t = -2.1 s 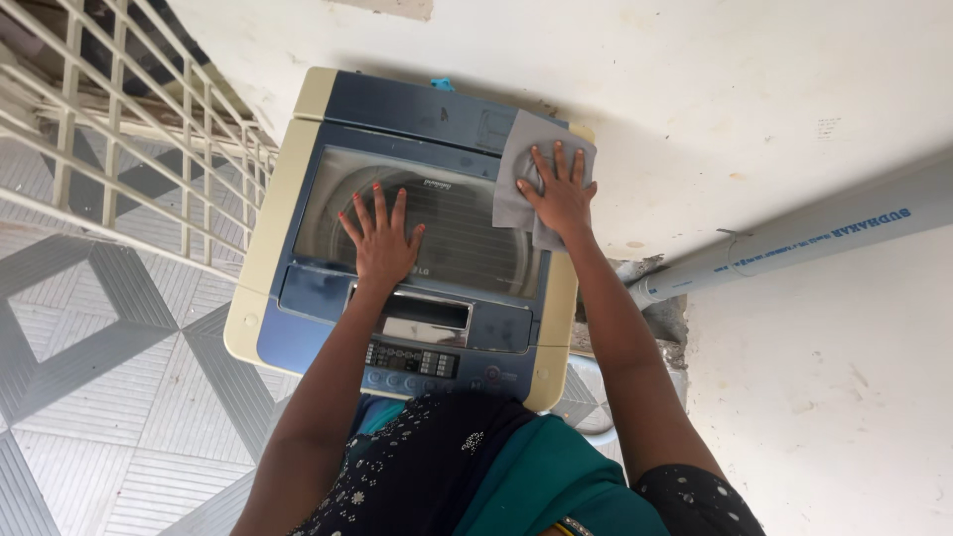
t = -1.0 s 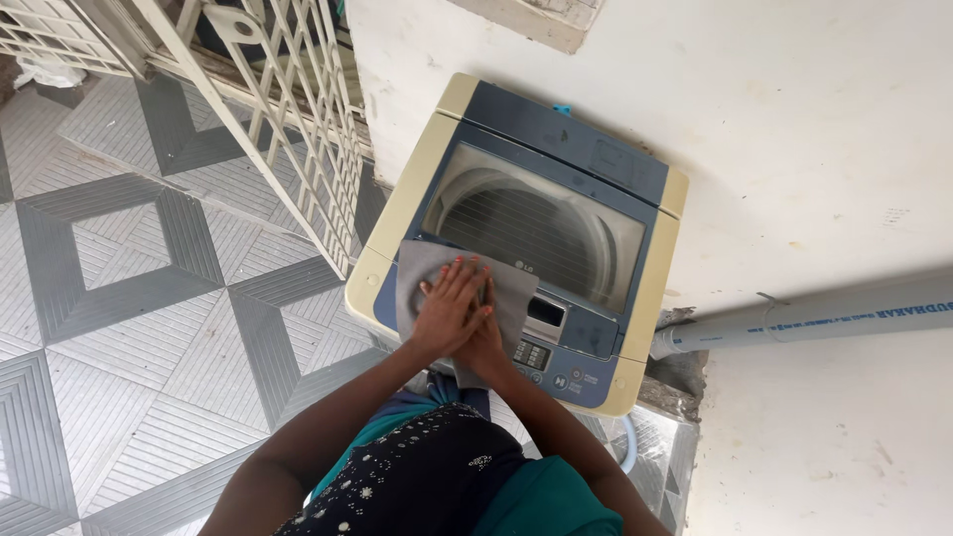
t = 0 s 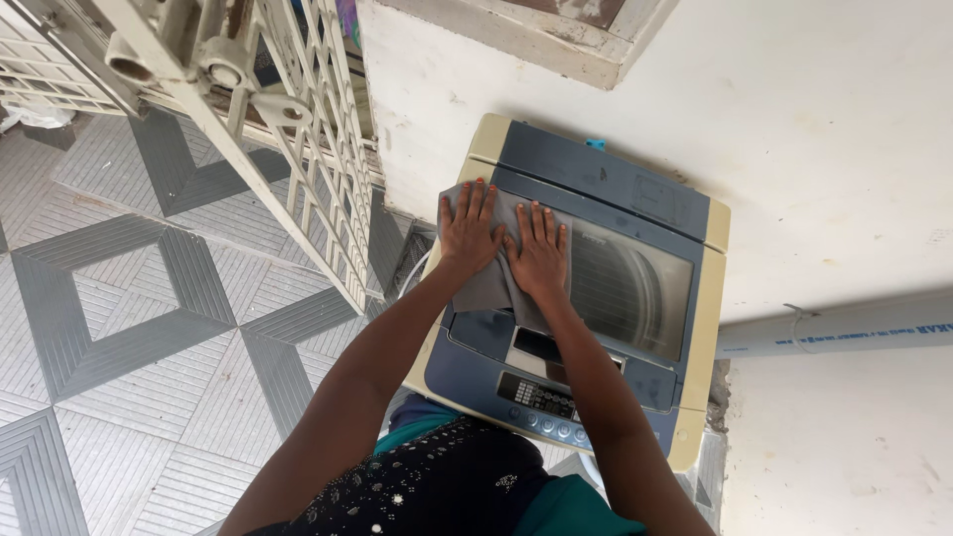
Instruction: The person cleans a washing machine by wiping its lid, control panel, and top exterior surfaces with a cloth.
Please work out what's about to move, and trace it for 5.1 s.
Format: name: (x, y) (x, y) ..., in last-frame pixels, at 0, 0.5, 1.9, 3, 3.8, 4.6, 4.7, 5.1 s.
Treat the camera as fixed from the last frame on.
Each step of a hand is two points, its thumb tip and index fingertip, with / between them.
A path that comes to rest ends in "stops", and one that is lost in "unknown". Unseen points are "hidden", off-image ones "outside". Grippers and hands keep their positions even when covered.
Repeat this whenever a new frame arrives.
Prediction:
gray cleaning cloth: (503, 250) (514, 168) (508, 203) (509, 195) (516, 140) (498, 300) (498, 291) (509, 225)
left hand: (502, 228)/(490, 187) (513, 135)/(501, 101) (497, 191)/(479, 148) (507, 170)/(493, 131) (513, 126)/(503, 88) (486, 313)/(482, 269) (488, 306)/(485, 263) (505, 221)/(502, 185)
right hand: (505, 237)/(520, 208) (519, 137)/(525, 111) (501, 197)/(508, 166) (510, 180)/(512, 151) (508, 139)/(511, 107) (479, 331)/(487, 292) (483, 323)/(491, 286) (502, 238)/(508, 206)

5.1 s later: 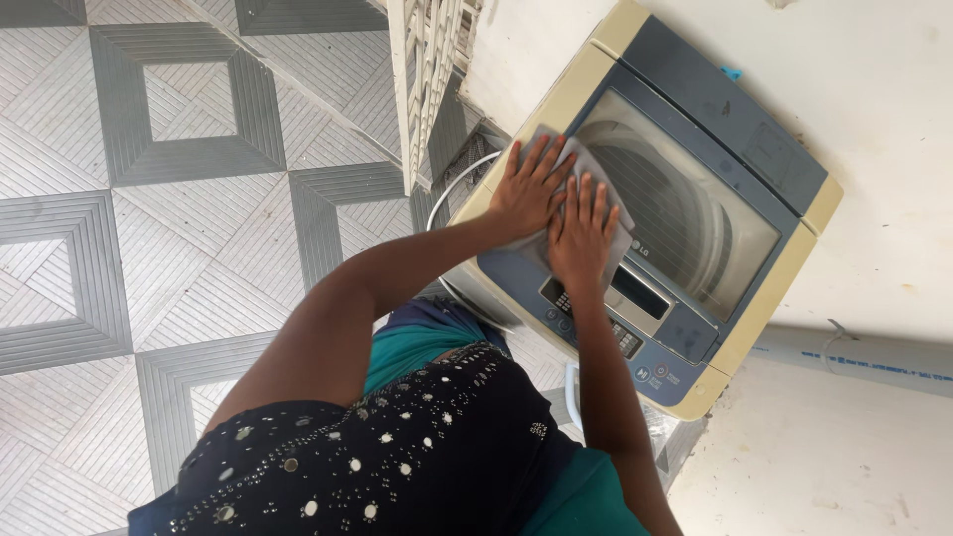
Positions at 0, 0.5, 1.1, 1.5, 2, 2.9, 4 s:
gray cleaning cloth: (563, 205) (551, 240) (606, 114) (618, 66) (597, 88) (525, 224) (713, 251)
left hand: (560, 199)/(571, 160) (562, 228)/(576, 188) (620, 79)/(626, 34) outside (584, 75)/(595, 30) (506, 237)/(512, 191) (579, 162)/(565, 113)
right hand: (552, 217)/(570, 184) (554, 241)/(571, 209) (628, 79)/(644, 47) (654, 36)/(657, 14) (579, 103)/(597, 60) (495, 261)/(515, 216) (691, 244)/(723, 215)

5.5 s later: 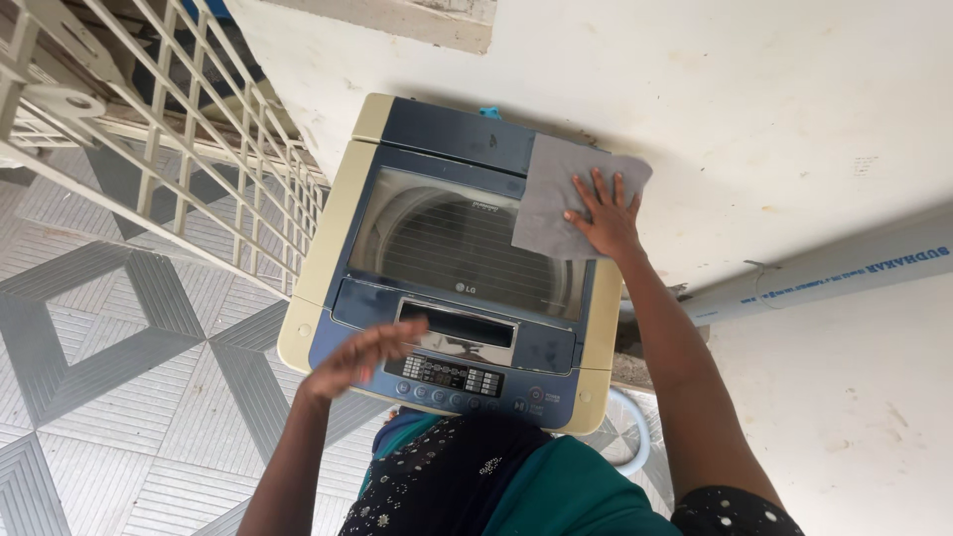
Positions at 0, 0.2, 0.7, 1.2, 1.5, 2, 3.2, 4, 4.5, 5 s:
gray cleaning cloth: (575, 195) (573, 245) (572, 317) (398, 281) (413, 237) (425, 138) (422, 199) (418, 195) (428, 114) (432, 121)
left hand: (369, 368)/(405, 321) (396, 488)/(456, 435) (321, 466)/(358, 454) (404, 286)/(399, 251) (412, 229)/(403, 192) (428, 129)/(417, 96) (415, 207)/(395, 163) (411, 198)/(395, 158) (420, 93)/(414, 86) (421, 97)/(405, 71)
right hand: (564, 216)/(574, 180) (569, 263)/(578, 228) (563, 336)/(569, 302) (390, 299)/(394, 259) (423, 232)/(431, 203) (438, 117)/(450, 85) (423, 216)/(424, 183) (412, 197)/(423, 166) (424, 84)/(433, 72) (425, 92)/(430, 70)

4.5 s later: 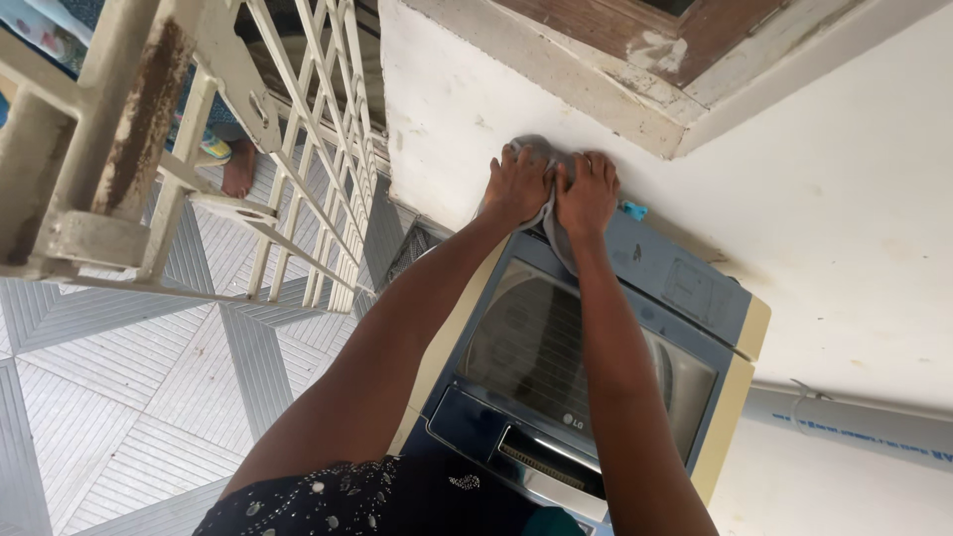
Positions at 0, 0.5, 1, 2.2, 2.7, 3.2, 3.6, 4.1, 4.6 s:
gray cleaning cloth: (548, 197) (549, 207) (538, 256) (475, 487) (657, 519) (533, 463) (507, 326) (548, 267) (712, 384)
left hand: (550, 175)/(543, 158) (549, 179)/(542, 142) (517, 259)/(513, 207) (469, 512)/(454, 461) outside/(649, 471) (523, 418)/(505, 387) (480, 340)/(454, 301) (495, 347)/(471, 301) (493, 355)/(474, 309)
right hand: (559, 167)/(572, 155) (557, 178)/(570, 152) (523, 269)/(537, 235) outside/(467, 489) outside/(691, 512) (513, 476)/(525, 420) (485, 310)/(513, 261) (563, 235)/(579, 201) (737, 372)/(765, 346)

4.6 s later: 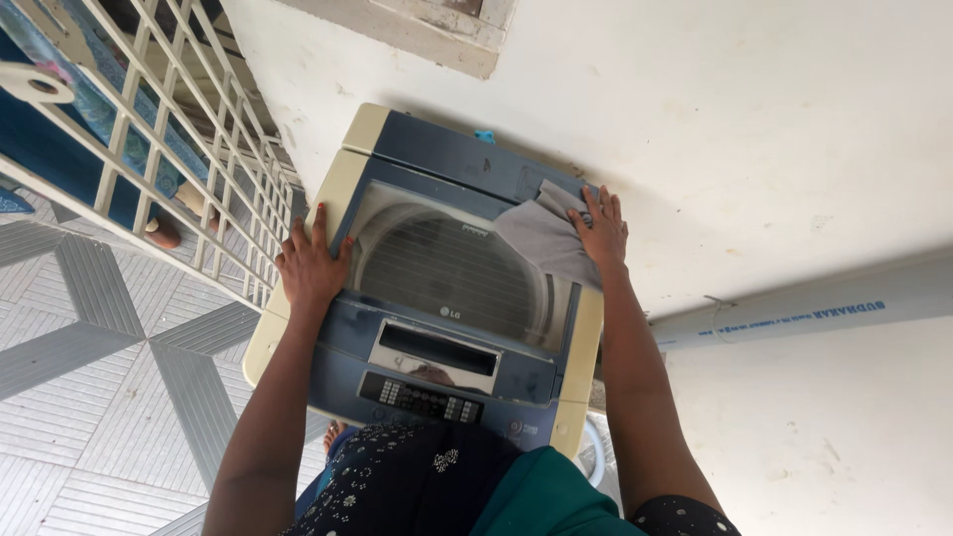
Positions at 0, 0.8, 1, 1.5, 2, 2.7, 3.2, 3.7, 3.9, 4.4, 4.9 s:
gray cleaning cloth: (557, 232) (432, 389) (394, 370) (388, 339) (392, 270) (407, 150) (413, 145) (397, 182) (390, 208) (387, 275) (400, 196)
left hand: (348, 243)/(317, 206) (345, 234)/(320, 205) (347, 256)/(344, 229) (356, 287)/(363, 271) (387, 288)/(384, 249) (417, 149)/(398, 109) (412, 127)/(391, 95) (386, 212)/(366, 167) (380, 247)/(362, 200) (374, 297)/(365, 254) (397, 181)/(385, 143)
right hand: (568, 212)/(585, 187) (432, 373)/(455, 327) (387, 350)/(404, 303) (450, 303)/(459, 295) (398, 285)/(417, 256) (424, 134)/(435, 109) (430, 112)/(433, 95) (390, 208)/(400, 174) (384, 242)/(393, 206) (393, 287)/(400, 259) (416, 176)/(429, 149)

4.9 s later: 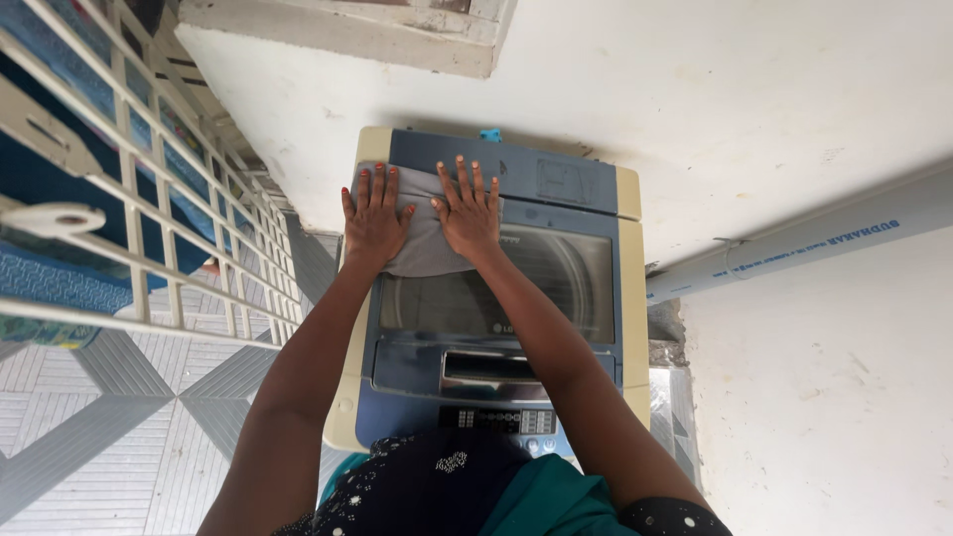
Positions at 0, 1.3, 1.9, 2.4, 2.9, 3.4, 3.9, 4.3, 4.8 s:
gray cleaning cloth: (420, 222) (413, 243) (401, 258) (415, 361) (395, 352) (410, 257) (433, 219) (597, 238) (390, 174)
left hand: (414, 207)/(393, 168) (396, 255)/(375, 214) (396, 268)/(374, 229) (395, 370)/(379, 321) (406, 338)/(379, 298) (379, 256)/(342, 223) (379, 267)/(352, 230) (394, 256)/(353, 216) (401, 245)/(359, 212)
right hand: (433, 199)/(441, 166) (427, 259)/(429, 223) (450, 280)/(454, 278) (499, 403)/(504, 398) (410, 353)/(411, 320) (374, 268)/(365, 232) (428, 213)/(431, 189) (592, 214)/(621, 206) (351, 184)/(350, 154)

